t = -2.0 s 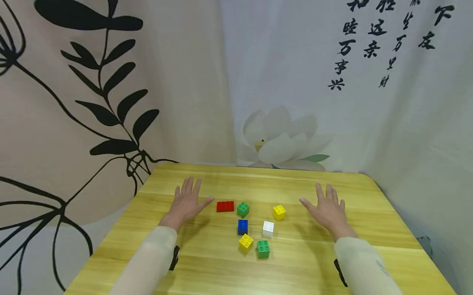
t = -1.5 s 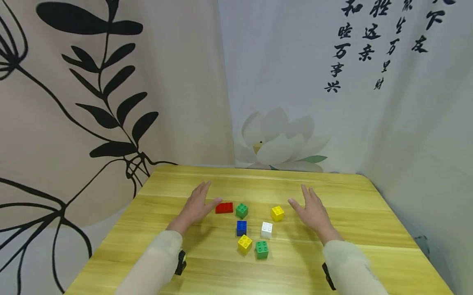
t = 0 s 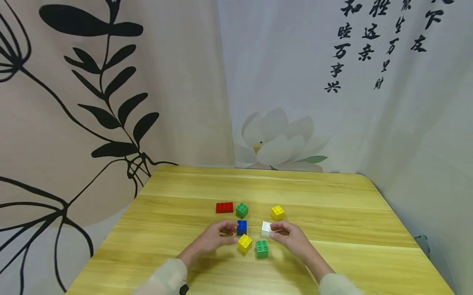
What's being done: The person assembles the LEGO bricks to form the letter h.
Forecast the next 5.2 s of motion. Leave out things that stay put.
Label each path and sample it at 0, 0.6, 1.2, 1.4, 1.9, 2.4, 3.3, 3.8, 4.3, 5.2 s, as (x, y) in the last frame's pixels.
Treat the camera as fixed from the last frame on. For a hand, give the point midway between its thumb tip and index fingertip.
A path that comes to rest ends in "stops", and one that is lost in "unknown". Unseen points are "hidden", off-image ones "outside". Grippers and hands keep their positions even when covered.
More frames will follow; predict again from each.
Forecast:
green square brick: (262, 248) (262, 248) (261, 249) (261, 249) (261, 244) (256, 237) (246, 235) stops
left hand: (234, 231) (237, 238) (240, 241) stops
right hand: (266, 230) (258, 245) (258, 247) (257, 247) (257, 241) (252, 234) (243, 233) (241, 233) (241, 235) (240, 239)

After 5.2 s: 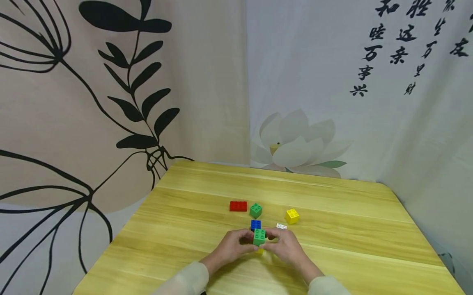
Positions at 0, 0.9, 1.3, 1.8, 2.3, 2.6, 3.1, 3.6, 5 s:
yellow square brick: (259, 251) (242, 243) (230, 237) stops
green square brick: (259, 237) (241, 232) (230, 227) stops
blue square brick: (256, 225) (256, 225) (256, 225) (256, 225) (256, 225) (256, 225) (256, 225) (256, 228) (270, 226)
white square brick: (282, 227) (282, 227) (282, 227) (282, 227) (282, 227) (282, 227) (282, 227) (282, 233) (287, 240)
left hand: (254, 243) (236, 236) (224, 231) (217, 210) (241, 202) (259, 219) (252, 229) (251, 226) (264, 222)
right hand: (254, 239) (272, 231) (284, 229) (291, 226) (289, 226) (288, 226) (284, 227) (281, 231) (281, 238)

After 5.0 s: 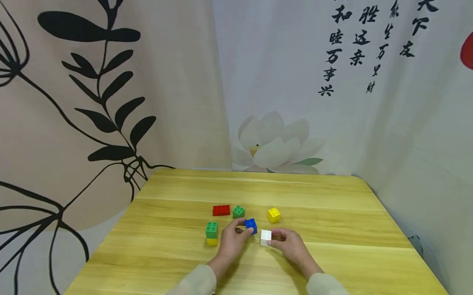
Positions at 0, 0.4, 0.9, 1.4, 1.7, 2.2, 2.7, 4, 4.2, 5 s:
blue square brick: (251, 226) (256, 224) (264, 227) (267, 230) stops
left hand: (245, 223) (250, 221) (258, 224) (261, 227) (261, 226) (261, 227) (262, 228) (254, 209) (244, 200) (208, 199)

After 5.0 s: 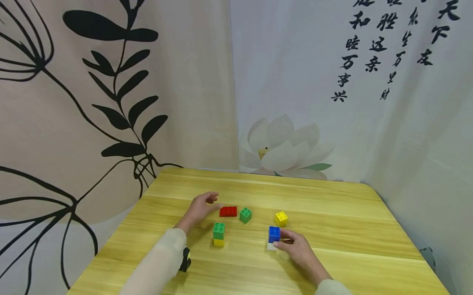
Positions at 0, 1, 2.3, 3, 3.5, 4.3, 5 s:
blue square brick: (274, 234) (274, 234) (274, 234) (270, 236) (262, 236) (248, 236) (243, 236)
white square brick: (272, 247) (272, 247) (272, 247) (269, 247) (261, 248) (246, 248) (241, 247)
long red brick: (228, 211) (229, 213) (222, 206) (225, 211) (226, 217) (224, 223) (223, 226)
left hand: (217, 200) (220, 211) (213, 206) (215, 210) (216, 217) (214, 222) (214, 224)
right hand: (270, 237) (270, 238) (269, 239) (266, 239) (258, 239) (244, 240) (239, 240)

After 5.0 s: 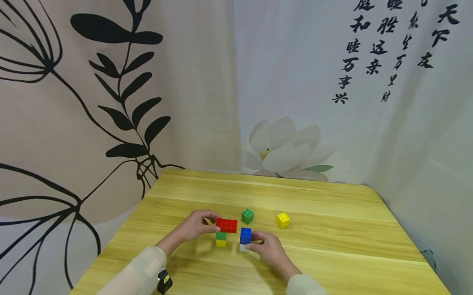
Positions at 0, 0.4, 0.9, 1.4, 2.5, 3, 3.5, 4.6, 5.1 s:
yellow square brick: (221, 243) (221, 243) (221, 243) (221, 243) (221, 243) (226, 245) (246, 242) (254, 242) (254, 241)
green square brick: (221, 236) (221, 236) (221, 236) (221, 236) (221, 236) (226, 239) (247, 234) (255, 235) (254, 234)
blue square brick: (245, 236) (242, 235) (240, 235) (238, 236) (240, 237) (241, 237) (261, 234) (270, 235) (270, 235)
white square brick: (244, 247) (241, 248) (239, 246) (237, 246) (239, 246) (241, 246) (260, 243) (269, 244) (269, 244)
long red brick: (227, 225) (227, 226) (228, 226) (229, 227) (229, 227) (231, 227) (252, 223) (261, 225) (261, 225)
left hand: (217, 224) (216, 224) (219, 224) (219, 225) (221, 227) (222, 226) (243, 223) (251, 224) (250, 222)
right hand: (241, 240) (238, 240) (236, 238) (234, 237) (231, 226) (233, 225) (254, 222) (263, 224) (270, 226)

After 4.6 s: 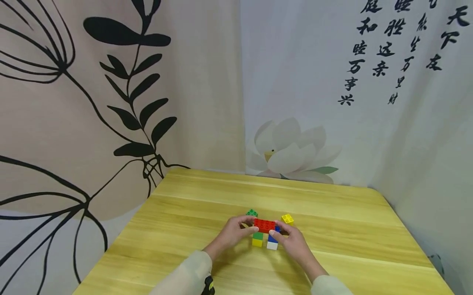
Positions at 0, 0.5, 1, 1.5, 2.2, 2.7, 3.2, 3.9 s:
green square brick: (252, 214) (252, 214) (252, 214) (253, 217) (250, 218) (244, 207) (254, 208) (255, 210)
left hand: (254, 224) (254, 223) (241, 214) (247, 213) (243, 215) (238, 204) (248, 205) (252, 209)

